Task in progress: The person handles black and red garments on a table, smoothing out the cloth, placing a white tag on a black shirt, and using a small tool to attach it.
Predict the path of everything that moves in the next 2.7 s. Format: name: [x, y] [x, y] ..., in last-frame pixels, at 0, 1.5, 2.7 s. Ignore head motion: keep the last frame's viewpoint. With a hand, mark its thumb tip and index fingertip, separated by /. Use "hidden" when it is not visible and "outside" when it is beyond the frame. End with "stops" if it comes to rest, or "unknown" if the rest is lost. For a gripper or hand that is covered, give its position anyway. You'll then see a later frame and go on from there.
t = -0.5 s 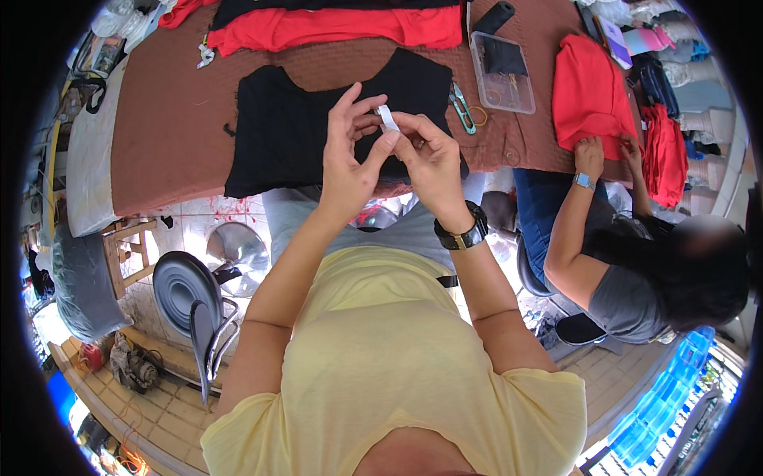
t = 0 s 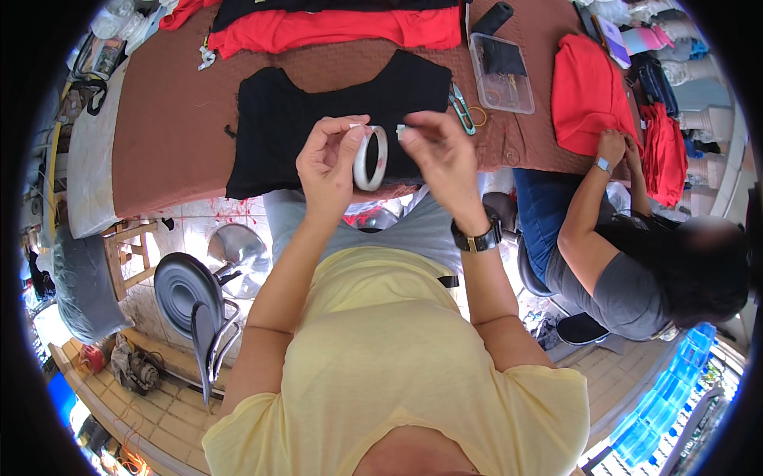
teal thread snips: [461, 109] [407, 138] [409, 142]
left hand: [361, 135]/[360, 124] [372, 153]/[371, 111] [378, 164]/[377, 115]
right hand: [408, 136]/[419, 118] [397, 136]/[402, 139] [386, 141]/[389, 142]

